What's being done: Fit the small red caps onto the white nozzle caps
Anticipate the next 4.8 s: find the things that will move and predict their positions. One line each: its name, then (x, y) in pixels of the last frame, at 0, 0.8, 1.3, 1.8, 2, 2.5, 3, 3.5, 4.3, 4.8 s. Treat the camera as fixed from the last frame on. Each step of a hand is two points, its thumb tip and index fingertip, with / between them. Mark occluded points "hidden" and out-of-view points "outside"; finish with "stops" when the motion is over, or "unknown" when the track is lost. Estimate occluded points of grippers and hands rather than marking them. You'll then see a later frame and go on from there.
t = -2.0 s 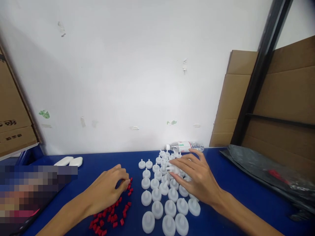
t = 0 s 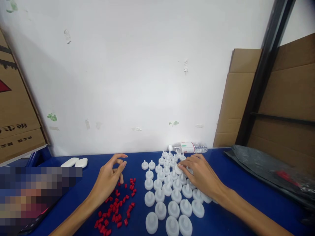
white nozzle cap: hidden (196, 167) (196, 167) (196, 167) (196, 167) (196, 167) (195, 154) (175, 176) (163, 209) (160, 211)
small red cap: hidden hidden hidden hidden hidden (119, 184) (119, 181) (141, 186) (156, 209) hidden
left hand: (127, 161)/(127, 157) (114, 156)/(112, 163) (115, 166)/(112, 170) (115, 167)/(111, 173) (116, 167)/(111, 173) (120, 181)/(119, 180) (123, 179)/(120, 182) (138, 184)/(142, 186) (159, 214)/(160, 212) outside/(163, 195)
right hand: (180, 165)/(179, 167) (203, 142)/(196, 146) (199, 148)/(199, 146) (196, 150)/(195, 149) unknown

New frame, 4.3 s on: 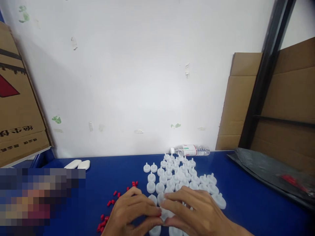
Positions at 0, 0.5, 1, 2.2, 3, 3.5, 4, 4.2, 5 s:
white nozzle cap: (167, 212) (164, 214) (162, 215) hidden (204, 170) stops
white nozzle cap: hidden hidden hidden hidden (169, 200) (164, 209) (193, 158) (194, 159) (194, 162)
small red cap: (160, 213) hidden hidden hidden (204, 165) stops
small red cap: hidden hidden hidden hidden (159, 202) (158, 208) (172, 189) (177, 182) (195, 158)
left hand: (163, 218)/(164, 216) outside/(166, 199) (163, 235)/(165, 210) (132, 177)/(133, 180) (160, 204)/(160, 205) (157, 207)/(157, 218) (136, 174)/(137, 179) (135, 177)/(134, 183) (132, 179)/(132, 183)
right hand: (167, 223)/(164, 207) outside/(163, 226) unknown

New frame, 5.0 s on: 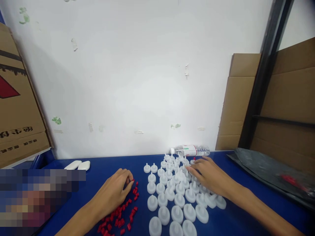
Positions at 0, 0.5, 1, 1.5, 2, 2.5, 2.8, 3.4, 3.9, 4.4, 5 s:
white nozzle cap: hidden (176, 177) (168, 200) (166, 201) (168, 208) (194, 160) hidden hidden hidden (194, 172) (194, 172)
white nozzle cap: hidden hidden hidden hidden hidden hidden hidden hidden hidden (172, 188) (165, 204)
small red cap: hidden (144, 180) (159, 203) (158, 201) (158, 206) hidden hidden hidden hidden (195, 167) (195, 167)
small red cap: hidden hidden hidden hidden hidden hidden hidden hidden hidden (149, 189) (156, 204)
left hand: (132, 179)/(132, 183) (145, 182)/(148, 180) (159, 204)/(164, 202) (156, 202)/(162, 202) (157, 205)/(161, 213) (135, 177)/(136, 181) (137, 181)/(140, 184) (137, 181)/(142, 182) (137, 182)/(139, 188) (146, 190)/(151, 188) (158, 206)/(157, 208)
right hand: (188, 166)/(191, 174) (179, 183)/(171, 174) (171, 209)/(159, 190) (172, 213)/(161, 203) (178, 212)/(166, 222) (195, 159)/(186, 154) (194, 159)/(189, 159) (191, 165)/(189, 168) (187, 168)/(183, 165) (175, 193)/(167, 186) (172, 216)/(169, 218)

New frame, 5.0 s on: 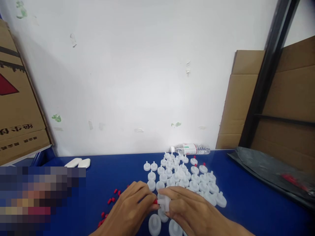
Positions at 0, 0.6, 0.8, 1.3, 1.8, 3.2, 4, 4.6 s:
white nozzle cap: (165, 203) (176, 182) (188, 160) (189, 163) hidden (187, 165) stops
white nozzle cap: hidden hidden hidden hidden hidden (163, 201) (162, 205) (190, 154)
small red cap: (156, 202) (169, 176) (184, 154) hidden hidden (188, 161) stops
small red cap: hidden hidden hidden hidden hidden (151, 191) (175, 164) (184, 153)
left hand: (158, 204)/(157, 206) (139, 180)/(141, 186) (131, 175)/(129, 183) (130, 178)/(122, 188) (128, 181)/(123, 192) (153, 187)/(150, 200) (153, 195)/(155, 208) (139, 179)/(140, 189)
right hand: (172, 214)/(168, 216) (178, 189)/(170, 186) (187, 162)/(182, 162) (188, 163)/(185, 167) (188, 162)/(186, 168) (167, 207)/(158, 207) (169, 207)/(170, 222) (196, 162)/(183, 154)

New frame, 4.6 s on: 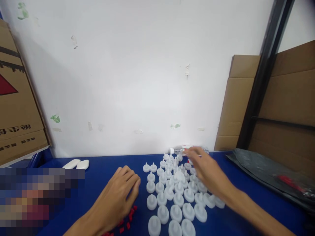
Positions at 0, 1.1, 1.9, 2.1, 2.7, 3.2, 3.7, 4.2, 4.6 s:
white nozzle cap: (190, 155) hidden hidden (199, 162) stops
white nozzle cap: hidden hidden (177, 172) (170, 187) (168, 195) (162, 198) (162, 199) (165, 204) (164, 204)
small red cap: (184, 155) hidden hidden (200, 158) stops
small red cap: hidden hidden (133, 188) (140, 183) (146, 190) (153, 197) (154, 199) (155, 202) (155, 202)
left hand: (139, 181)/(140, 191) (129, 186)/(132, 190) (132, 188)/(133, 192) (137, 185)/(140, 186) (131, 185)/(132, 192) (149, 198)/(159, 196) (150, 197)/(161, 194) (151, 203)/(158, 207) (152, 202)/(156, 214)
right hand: (195, 163)/(183, 155) (176, 159)/(176, 153) (178, 176)/(171, 166) (174, 191)/(166, 179) (171, 199)/(163, 189) (169, 203)/(161, 191) (171, 203)/(162, 191) (174, 209)/(165, 199) (171, 209)/(162, 202)

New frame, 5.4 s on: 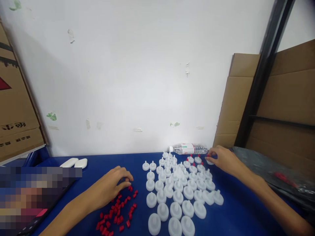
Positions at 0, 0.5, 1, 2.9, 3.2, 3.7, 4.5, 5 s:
white nozzle cap: (210, 160) hidden hidden (211, 168) stops
white nozzle cap: hidden (208, 173) (198, 155) (172, 191) (205, 149) (211, 171) (208, 174) (208, 174)
white nozzle cap: hidden hidden hidden hidden hidden hidden (198, 151) (169, 191)
small red cap: (130, 188) (130, 189) (138, 175) hidden (198, 148) (210, 165) (209, 169) (209, 169)
small red cap: hidden hidden hidden hidden hidden hidden (133, 174) (155, 190)
left hand: (129, 181)/(132, 183) (128, 185)/(127, 189) (137, 177)/(142, 173) (156, 208)/(155, 215) (138, 179)/(137, 185) (131, 186)/(130, 188) (132, 175)/(135, 176) (150, 192)/(156, 190)
right hand: (206, 156)/(209, 158) (209, 171)/(207, 168) (195, 154)/(195, 154) (176, 194)/(166, 192) (200, 148)/(199, 148) (211, 169)/(209, 169) (199, 149)/(197, 150) (171, 195)/(164, 190)

